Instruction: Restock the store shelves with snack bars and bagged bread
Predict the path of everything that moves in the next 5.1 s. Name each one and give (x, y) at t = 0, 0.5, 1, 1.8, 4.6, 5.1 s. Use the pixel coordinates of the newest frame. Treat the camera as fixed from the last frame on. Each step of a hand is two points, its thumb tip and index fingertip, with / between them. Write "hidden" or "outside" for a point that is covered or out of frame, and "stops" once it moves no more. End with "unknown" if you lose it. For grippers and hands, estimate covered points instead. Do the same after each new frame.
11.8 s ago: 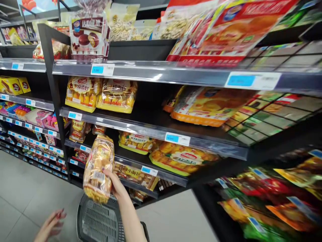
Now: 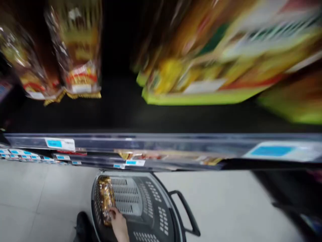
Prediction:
gold-trimmed bag of mini bread: (106, 199) outside outside hidden hidden hidden
gold-trimmed bag of mini bread: (25, 61) (61, 106) (39, 157) hidden (105, 204) (105, 204)
gold-trimmed bag of mini bread: (78, 47) (78, 47) (78, 47) (78, 47) (78, 47) (80, 95)
right hand: (111, 208)/(108, 209) (12, 84)/(23, 83) unknown

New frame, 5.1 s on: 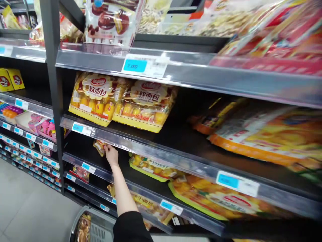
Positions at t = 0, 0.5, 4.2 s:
gold-trimmed bag of mini bread: (105, 169) (99, 229) outside

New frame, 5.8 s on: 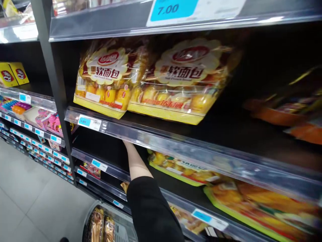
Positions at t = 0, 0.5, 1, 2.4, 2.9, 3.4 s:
gold-trimmed bag of mini bread: hidden (124, 187) (90, 231) (91, 225) outside (103, 240)

